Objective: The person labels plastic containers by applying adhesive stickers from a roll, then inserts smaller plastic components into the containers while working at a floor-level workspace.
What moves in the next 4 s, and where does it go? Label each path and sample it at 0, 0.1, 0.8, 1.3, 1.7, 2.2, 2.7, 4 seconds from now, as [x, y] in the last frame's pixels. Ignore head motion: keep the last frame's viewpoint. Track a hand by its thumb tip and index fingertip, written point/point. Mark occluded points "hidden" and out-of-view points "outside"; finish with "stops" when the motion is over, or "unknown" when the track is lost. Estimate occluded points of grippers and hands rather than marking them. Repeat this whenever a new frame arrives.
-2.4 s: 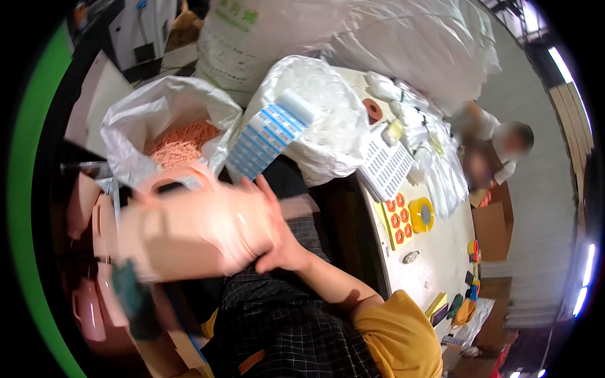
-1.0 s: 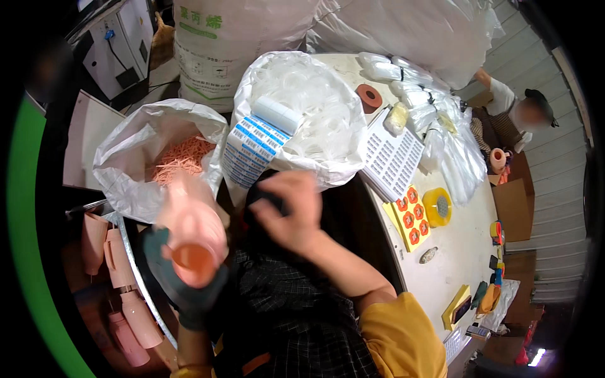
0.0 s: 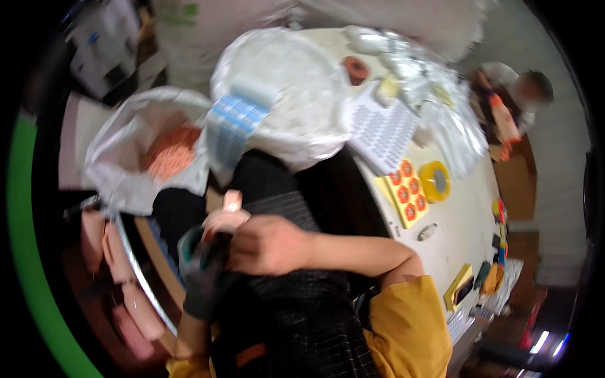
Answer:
pink plastic flask shell: [225, 225] [232, 231] [243, 223] [257, 240] [267, 246] [266, 249] [255, 222] [234, 223]
roll of blue barcode labels: [238, 115] [238, 115] [238, 115] [238, 115] [238, 115] [250, 119] [245, 121] [245, 121]
left hand: [247, 260]/[231, 245] [246, 260]/[229, 241] [223, 228]/[216, 215] [240, 225]/[227, 208] [226, 160]/[218, 138] [216, 146]/[214, 137] [196, 219]/[192, 217] [284, 239]/[286, 217]
right hand: [247, 263]/[241, 250] [251, 266]/[239, 243] [244, 260]/[248, 244] [259, 265]/[270, 244] [306, 275]/[308, 228] [308, 277]/[303, 226] [283, 273]/[292, 225] [429, 236]/[439, 231]

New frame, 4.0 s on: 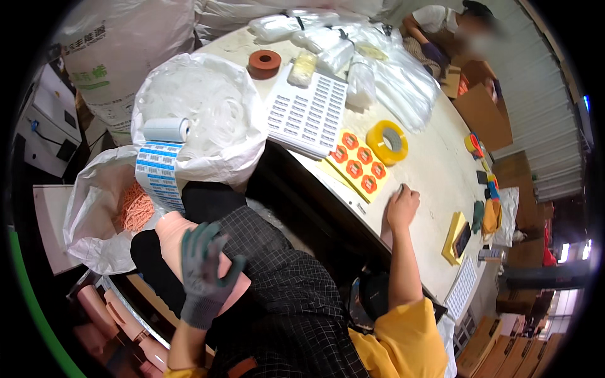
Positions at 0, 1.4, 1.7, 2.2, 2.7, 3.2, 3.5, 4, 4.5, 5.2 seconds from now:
pink plastic flask shell: [194, 257] [197, 254] [194, 255] [211, 263] [210, 262] [199, 269] [199, 279] [223, 265] [223, 265] [186, 264]
small utility knife: [402, 190] hidden hidden [209, 251] [208, 248] [211, 275] [282, 232] [379, 167] [374, 168] [226, 226]
blue barcode sticker: hidden hidden hidden hidden hidden hidden hidden [249, 270] [239, 274] [225, 279]
clear logo sticker: hidden hidden [223, 213] [205, 256] [210, 251] [187, 269] hidden hidden hidden hidden
orange flower sticker: hidden hidden hidden hidden hidden hidden hidden [368, 185] [366, 186] [231, 250]
left hand: [236, 258]/[226, 237] [310, 211]/[303, 178] [249, 281]/[235, 265] [223, 290]/[219, 286] [221, 286]/[212, 276] [159, 237]/[141, 220] [151, 244]/[152, 239] [277, 193]/[279, 172] [347, 174]/[345, 156] [248, 310]/[214, 287]
right hand: [396, 195]/[405, 186] [294, 110]/[289, 96] [242, 225]/[225, 214] [225, 256]/[205, 251] [232, 249]/[212, 241] [215, 278]/[202, 263] [274, 236]/[277, 225] [371, 167]/[377, 170] [361, 169]/[374, 172] [225, 236]/[240, 223]

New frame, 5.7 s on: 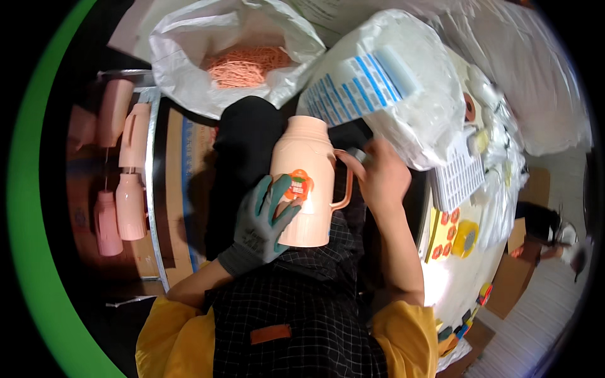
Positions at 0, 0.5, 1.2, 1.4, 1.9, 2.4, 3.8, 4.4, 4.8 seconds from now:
pink plastic flask shell: [304, 181] [457, 195] [480, 289] stops
pink plastic flask shell: hidden hidden hidden [187, 117] [296, 203] [292, 201] [311, 173] [297, 178] [301, 180]
small utility knife: [357, 156] [414, 248] [437, 298] stops
orange flower sticker: [298, 186] [483, 203] hidden hidden hidden hidden hidden hidden hidden
left hand: [294, 233]/[302, 199] [196, 171]/[176, 141] [208, 130]/[199, 106] [203, 127]/[195, 105] [286, 239]/[279, 161] [283, 232]/[285, 196] [309, 216]/[309, 190] [299, 218]/[285, 199] [307, 223]/[298, 202]
right hand: [337, 161]/[368, 153] [453, 246]/[474, 235] [441, 254]/[457, 264] [382, 202]/[405, 168] [274, 242]/[317, 160] [260, 219]/[289, 169] [316, 222]/[329, 202] [310, 223]/[309, 192] [320, 222]/[323, 204]

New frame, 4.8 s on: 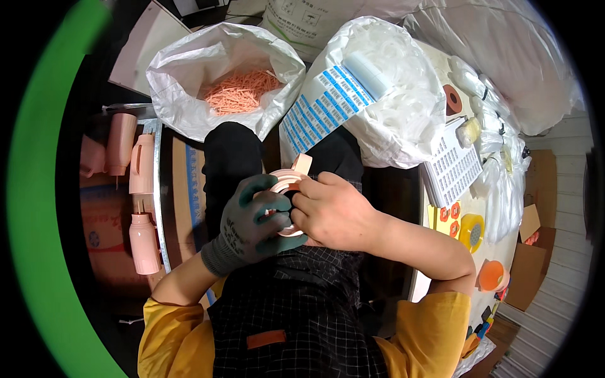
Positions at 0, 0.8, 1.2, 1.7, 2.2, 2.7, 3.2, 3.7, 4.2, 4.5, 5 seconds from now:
pink plastic flask shell: [288, 197] [307, 203] [290, 200] [285, 195] [285, 194] [287, 202] [293, 238] [292, 229] [292, 229] [306, 238] [290, 208]
roll of blue barcode labels: [333, 97] [333, 97] [333, 97] [333, 97] [333, 97] [333, 97] [338, 95] [347, 94] [337, 94] stops
blue barcode sticker: hidden hidden hidden hidden hidden hidden hidden hidden hidden [317, 214] [254, 185]
translucent plastic ring: hidden [305, 222] [289, 224] hidden hidden hidden hidden hidden hidden hidden hidden
left hand: [297, 234]/[284, 216] [317, 228]/[296, 182] [292, 229]/[278, 212] [287, 216]/[276, 184] [278, 203]/[278, 185] [270, 198]/[272, 188] [309, 200]/[316, 179] [319, 105]/[324, 93] [294, 144]/[294, 135] [306, 219]/[308, 216] [242, 188]/[243, 179]
right hand: [309, 232]/[308, 216] [331, 241]/[323, 229] [301, 240]/[295, 205] [291, 235]/[297, 217] [286, 235]/[299, 219] [281, 243]/[289, 224] [328, 110]/[333, 102] [330, 116]/[335, 104] [336, 160]/[348, 147] [338, 260]/[327, 246] [301, 263]/[330, 211]

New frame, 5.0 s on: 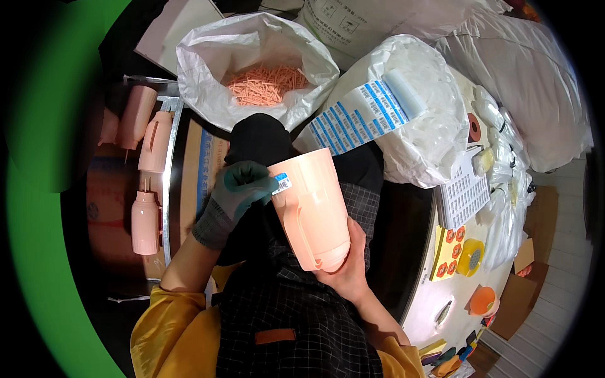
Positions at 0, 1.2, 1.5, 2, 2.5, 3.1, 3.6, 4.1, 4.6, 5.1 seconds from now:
pink plastic flask shell: [312, 210] [303, 204] [304, 186] [304, 186] [304, 186] [315, 194] [311, 202] [310, 201] [327, 209] [373, 213]
small utility knife: [443, 313] [443, 313] [444, 303] [458, 266] [467, 187] [417, 196] [346, 208] [371, 198] [330, 234] [439, 277]
blue barcode sticker: [281, 182] hidden hidden hidden hidden hidden hidden hidden hidden [362, 251]
clear logo sticker: hidden hidden hidden hidden hidden [365, 193] [323, 195] [317, 196] hidden hidden
left hand: [268, 183]/[269, 175] [308, 224]/[317, 203] [383, 233]/[400, 215] [428, 219]/[450, 197] [423, 223]/[442, 201] [328, 219]/[329, 206] [306, 233]/[313, 227] [302, 228]/[309, 223] [294, 144]/[303, 141] [415, 233]/[433, 221]
right hand: [313, 266]/[349, 218] [436, 253]/[442, 248] [440, 304]/[444, 301] [453, 265]/[463, 258] [461, 189]/[465, 186] [365, 213]/[373, 196] [332, 213]/[330, 194] [372, 207]/[375, 190] [310, 238]/[321, 214] [442, 276]/[442, 278]

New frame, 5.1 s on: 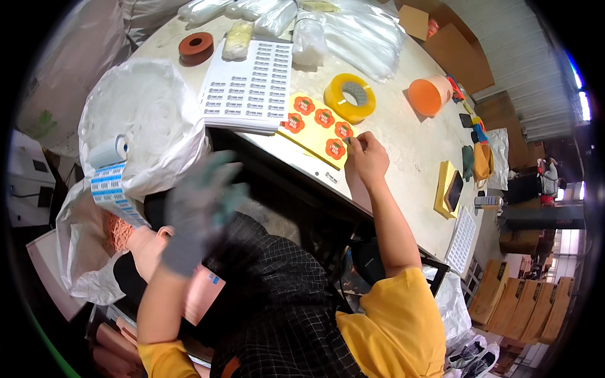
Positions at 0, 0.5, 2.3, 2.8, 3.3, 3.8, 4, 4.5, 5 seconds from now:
pink plastic flask shell: [175, 274] [175, 274] [250, 124] [323, 123] [382, 127] [423, 133] stops
pink plastic flask shell: [191, 375] [191, 375] [191, 375] [191, 375] [178, 362] [145, 319] [156, 348] [157, 315] [125, 315]
small utility knife: [354, 143] [356, 143] [301, 184] hidden hidden hidden [410, 177] stops
orange flower sticker: [335, 148] [336, 148] [238, 101] hidden hidden hidden hidden hidden hidden
left hand: [239, 192]/[233, 164] [325, 160]/[326, 134] [222, 319]/[180, 307] [166, 340]/[168, 352] [190, 365]/[191, 366] [176, 330]/[156, 330] [182, 331]/[147, 328] [181, 327]/[153, 321] [153, 296]/[133, 305]
right hand: [354, 140]/[359, 140] [343, 145]/[357, 142] [303, 161]/[304, 141] [400, 99]/[407, 90] [214, 149]/[208, 125] [163, 310]/[137, 244] [185, 338]/[148, 310] [179, 327]/[145, 310] [163, 180]/[162, 166]

